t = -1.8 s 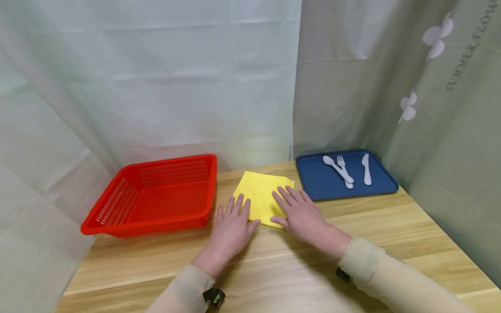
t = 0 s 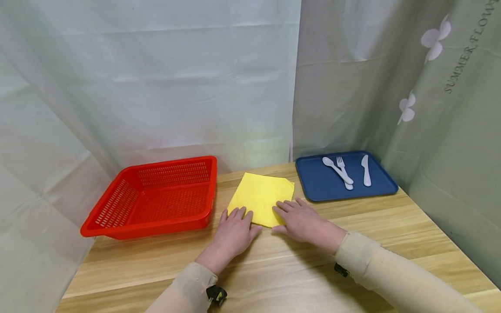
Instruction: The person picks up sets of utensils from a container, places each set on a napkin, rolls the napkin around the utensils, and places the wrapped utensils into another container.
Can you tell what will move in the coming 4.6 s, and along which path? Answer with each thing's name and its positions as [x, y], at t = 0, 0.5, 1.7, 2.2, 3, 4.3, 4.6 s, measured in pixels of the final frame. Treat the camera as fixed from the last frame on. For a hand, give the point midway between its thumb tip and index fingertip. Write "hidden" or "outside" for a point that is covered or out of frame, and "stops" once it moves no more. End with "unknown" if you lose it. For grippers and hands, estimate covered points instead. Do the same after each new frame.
yellow napkin: [261, 199] [260, 200] [262, 206] [263, 210] [265, 218] [268, 226] [269, 227]
left hand: [248, 221] [247, 222] [246, 228] [245, 233] [246, 242] [247, 250] [247, 250]
right hand: [265, 219] [266, 222] [267, 229] [267, 234] [269, 242] [271, 243] [272, 233]

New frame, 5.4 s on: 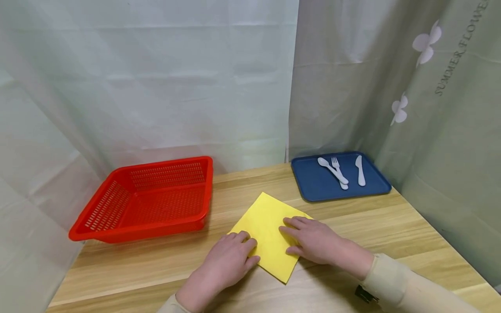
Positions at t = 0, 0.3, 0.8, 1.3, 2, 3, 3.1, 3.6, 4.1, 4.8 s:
right hand: [276, 241] [278, 244] [281, 246] [281, 248] [282, 248] [281, 239] [281, 237] [283, 226] [287, 218] [288, 206]

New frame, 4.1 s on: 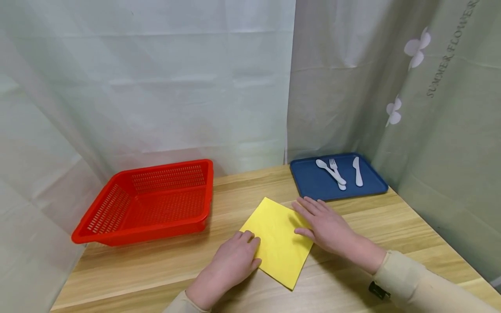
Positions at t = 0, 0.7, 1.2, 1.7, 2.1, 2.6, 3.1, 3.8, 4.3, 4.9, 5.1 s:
right hand: [286, 218] [288, 206] [290, 198] unknown

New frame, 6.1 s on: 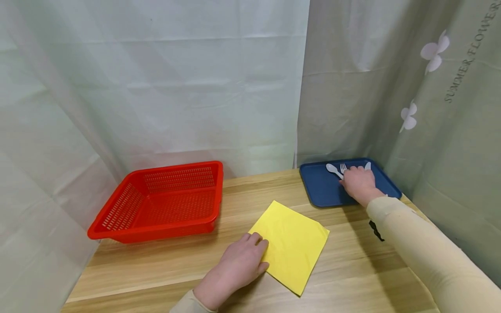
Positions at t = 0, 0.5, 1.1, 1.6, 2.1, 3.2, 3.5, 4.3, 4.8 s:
white plastic spoon: [339, 174] [340, 175] [339, 174] [338, 175] [338, 175] [335, 178] [334, 178] [326, 182] [317, 186]
right hand: [337, 181] [340, 182] [341, 180] [339, 182] [340, 183] [337, 186] [335, 187] [325, 192] [317, 195]

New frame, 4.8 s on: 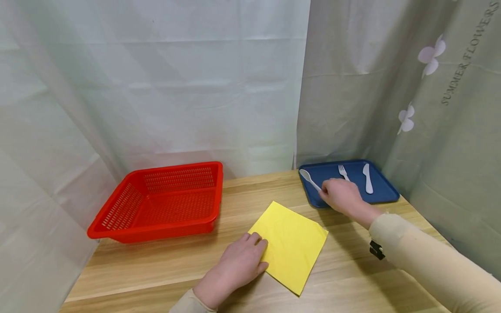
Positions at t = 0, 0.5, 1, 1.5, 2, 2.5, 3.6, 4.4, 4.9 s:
white plastic spoon: [315, 186] [309, 191] [305, 196] [301, 201] [296, 206] [292, 213] [281, 226] [279, 226] [277, 226]
right hand: [316, 195] [308, 200] [304, 206] [301, 211] [295, 217] [291, 224] [279, 236] [275, 236] [274, 237]

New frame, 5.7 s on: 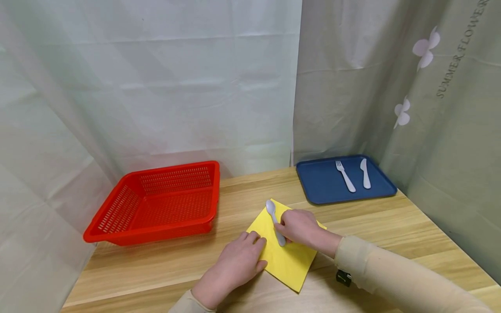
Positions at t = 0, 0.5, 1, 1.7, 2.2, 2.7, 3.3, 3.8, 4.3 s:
right hand: [274, 232] [274, 232] [273, 233] [275, 233] [274, 232] [273, 229] [275, 225] [275, 221] [275, 216]

